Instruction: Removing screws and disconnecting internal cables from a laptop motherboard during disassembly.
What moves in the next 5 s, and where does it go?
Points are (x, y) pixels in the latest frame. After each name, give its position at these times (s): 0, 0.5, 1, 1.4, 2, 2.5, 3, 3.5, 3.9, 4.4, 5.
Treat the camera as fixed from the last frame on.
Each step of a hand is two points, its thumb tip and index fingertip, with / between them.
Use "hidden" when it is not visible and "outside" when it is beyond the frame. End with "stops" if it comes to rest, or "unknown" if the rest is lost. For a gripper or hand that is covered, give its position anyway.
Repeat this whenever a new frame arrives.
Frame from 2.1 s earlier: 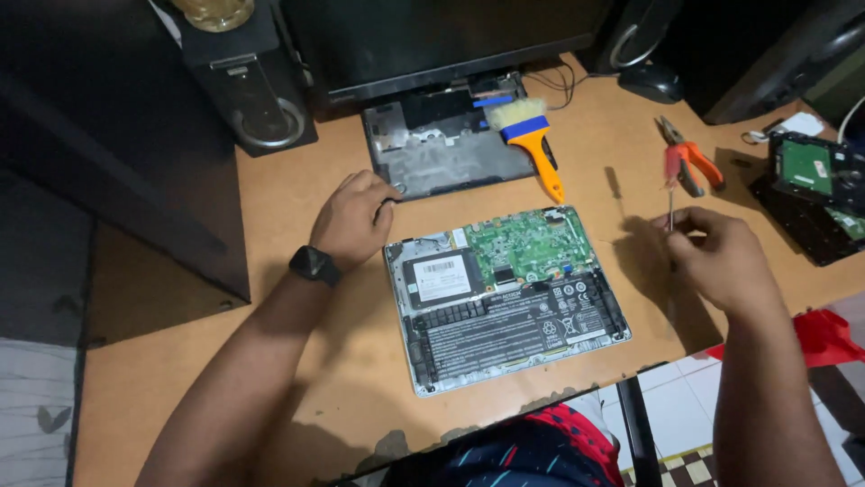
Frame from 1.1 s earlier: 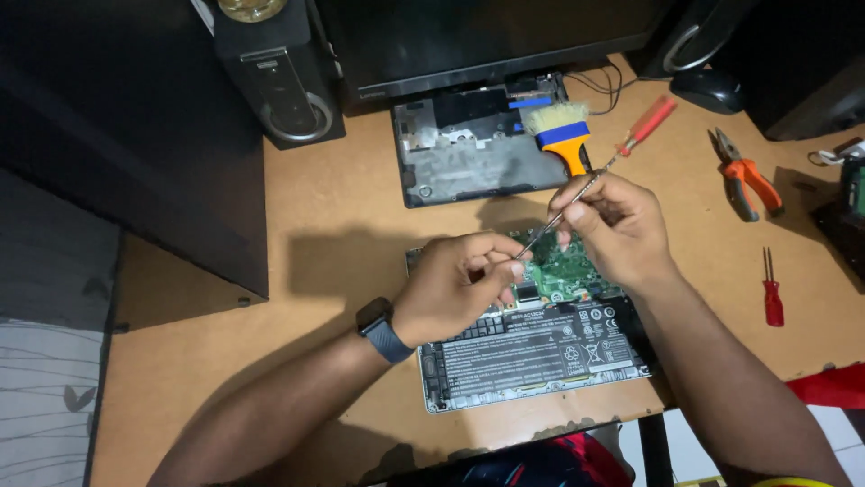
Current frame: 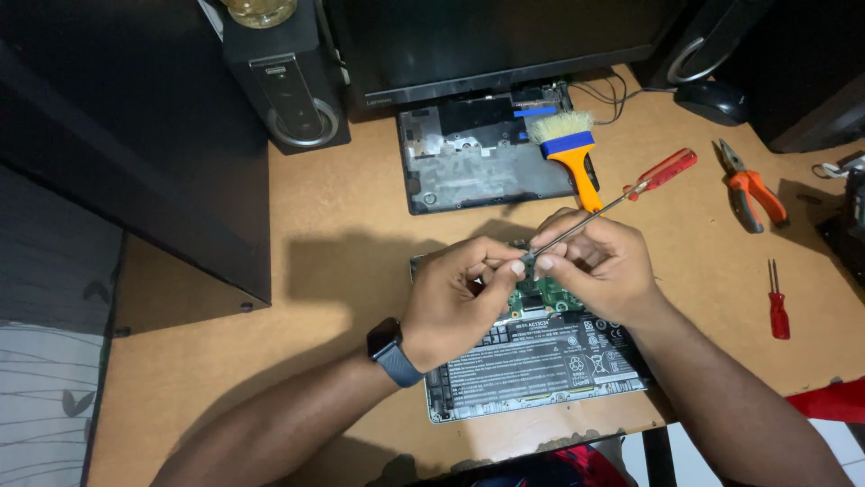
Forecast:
long red-handled screwdriver: (615, 203) (615, 202) (612, 198) (625, 214) (607, 197) (623, 215) (646, 237) (682, 237) (676, 236) (672, 243) (662, 254)
left hand: (513, 267)/(525, 258) (515, 267)/(519, 260) (513, 268)/(515, 262) (516, 266)/(521, 260) (503, 254)/(506, 249) (518, 262)/(521, 266) (528, 290)/(528, 269) (528, 296)/(530, 274) (528, 295)/(526, 276) stops
right hand: (539, 258)/(538, 239) (544, 259)/(539, 241) (542, 258)/(539, 235) (532, 270)/(535, 244) (534, 264)/(546, 254) (542, 274)/(555, 271) (563, 306)/(578, 297) (566, 279)/(562, 277) (544, 279)/(554, 264) (544, 279)/(552, 264) (538, 288)/(546, 280)

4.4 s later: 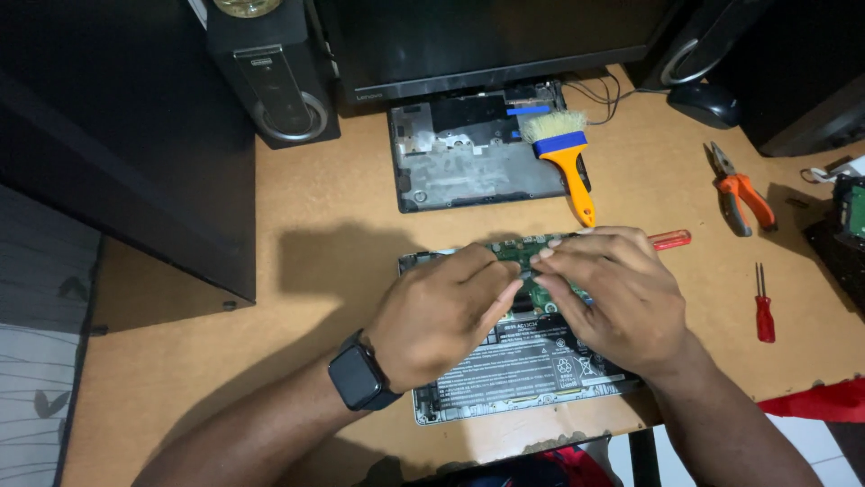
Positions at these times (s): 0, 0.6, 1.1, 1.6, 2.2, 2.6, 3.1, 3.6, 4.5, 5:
long red-handled screwdriver: (661, 242) (650, 253) (651, 254) (649, 253) (643, 251) (646, 256) (645, 255) (647, 252) (641, 253) (638, 255)
left hand: (516, 291)/(514, 274) (514, 295)/(513, 281) (514, 289)/(513, 282) (515, 287)/(504, 284) (518, 290)/(505, 287) (497, 289)/(499, 296) (514, 290)/(503, 286) (518, 291)/(500, 286) stops
right hand: (533, 277)/(540, 262) (527, 287)/(534, 278) (520, 291)/(533, 272) (525, 288)/(537, 282) (525, 291)/(536, 284) (526, 290)/(536, 279) (533, 277)/(529, 269) (537, 275)/(533, 270) (528, 272)/(526, 273) (526, 273)/(525, 273)

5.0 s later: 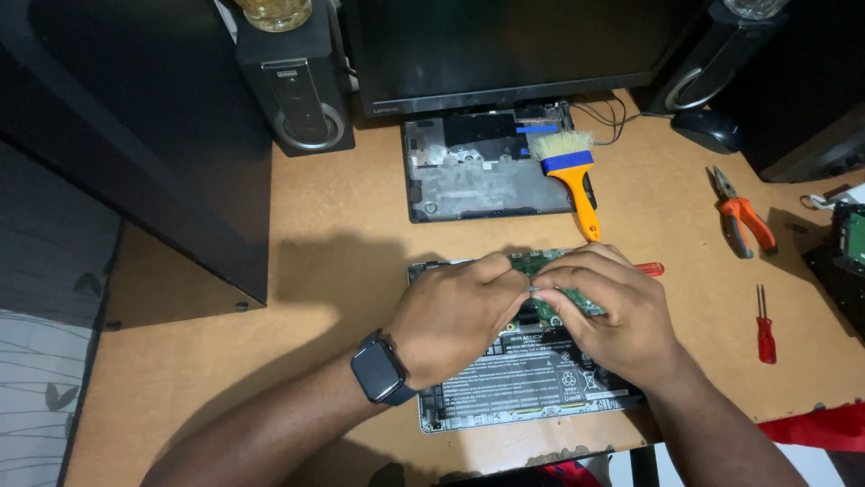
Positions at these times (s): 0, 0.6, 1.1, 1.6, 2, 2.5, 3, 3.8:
long red-handled screwdriver: (646, 271) (646, 270) (648, 270) (664, 271) (665, 272) (662, 279) (667, 276) (658, 265)
right hand: (536, 284)/(535, 284) (536, 287)/(539, 284) (535, 295)/(534, 288) (568, 313)/(589, 302) (571, 314)/(566, 301) (562, 306)/(560, 299) (566, 297)/(558, 287) (568, 298)/(576, 286)

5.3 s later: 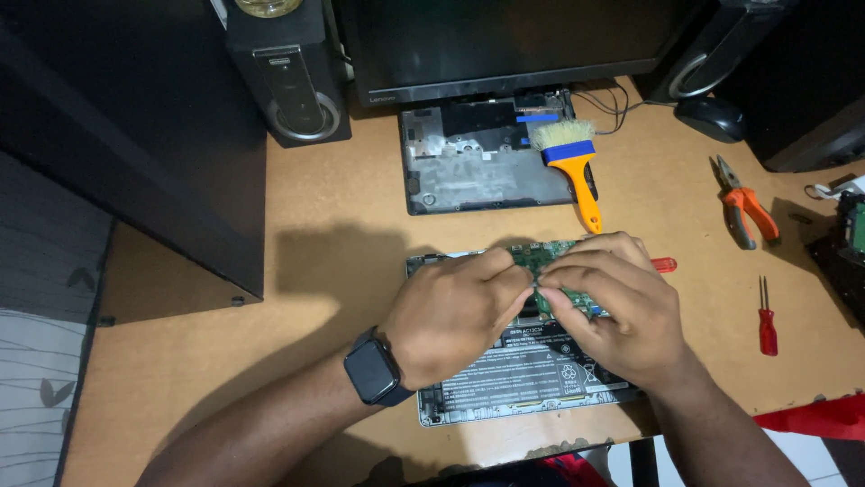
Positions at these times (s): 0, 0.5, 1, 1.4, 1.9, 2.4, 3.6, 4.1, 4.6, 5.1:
long red-handled screwdriver: (660, 265) (663, 263) (664, 265) (655, 266) (652, 267) (660, 269) (662, 269) (661, 267) (679, 265) (682, 264)
left hand: (528, 294)/(507, 296) (525, 292)/(516, 284) (526, 292)/(514, 292) (521, 286)/(505, 298) (527, 295)/(501, 297) (530, 301)/(516, 291) (533, 297)/(533, 278) (528, 294)/(536, 278) (533, 295)/(529, 276) (532, 301)/(518, 271)
right hand: (536, 293)/(546, 283) (536, 297)/(548, 266) (536, 291)/(546, 279) (534, 295)/(544, 283) (538, 283)/(536, 279) (544, 287)/(543, 282) (547, 283)/(537, 278) (547, 283)/(537, 276) (558, 281)/(550, 279) (559, 272)/(553, 277)

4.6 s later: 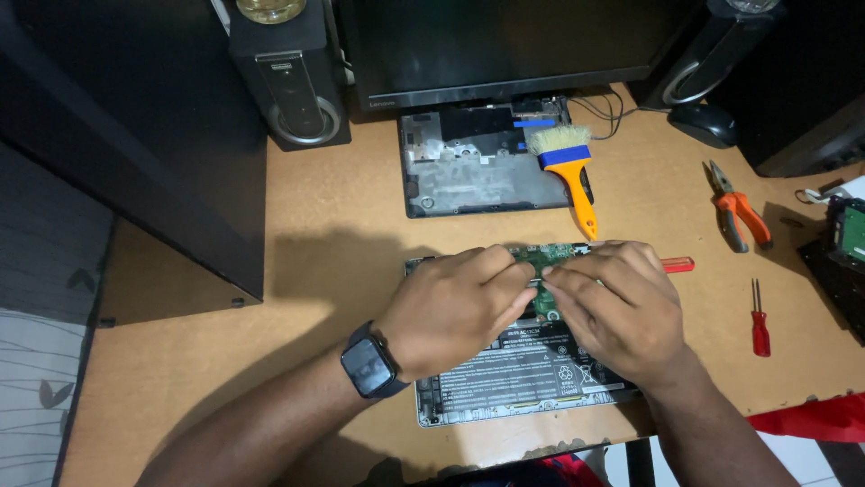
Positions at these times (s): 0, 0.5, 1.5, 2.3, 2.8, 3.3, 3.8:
long red-handled screwdriver: (670, 265) (674, 265) (667, 262) (557, 244) (630, 226) (726, 189) hidden
left hand: (529, 295)/(525, 276) (528, 301)/(515, 271) (529, 287)/(516, 278) (491, 260)/(490, 257) (505, 257)/(511, 250) (467, 256)/(476, 263) (443, 256)/(464, 255)
right hand: (554, 281)/(546, 280) (555, 273)/(549, 278) (550, 271)/(544, 272) (571, 249)/(575, 238) (673, 209)/(655, 214) outside/(807, 131) unknown

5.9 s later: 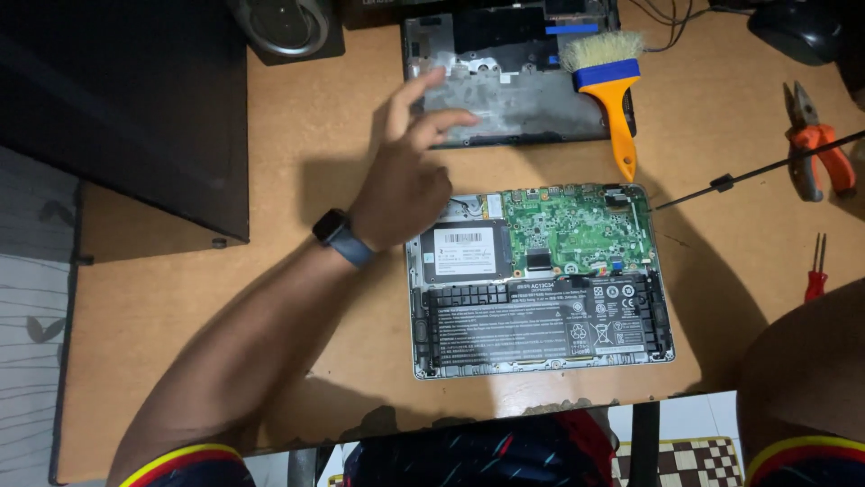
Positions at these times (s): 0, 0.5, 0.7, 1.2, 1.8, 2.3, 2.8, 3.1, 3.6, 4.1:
long red-handled screwdriver: hidden hidden hidden (645, 115) (599, 117) (585, 115) (576, 108) (571, 104) (569, 102) (548, 95)
left hand: (434, 158)/(470, 127) (463, 195)/(489, 153) (422, 164)/(498, 162) (426, 180)/(432, 191) (457, 189)/(484, 194) (469, 184)/(500, 188) (470, 185)/(499, 186) (472, 184)/(498, 185) (472, 186)/(498, 184) (489, 184)/(496, 190)

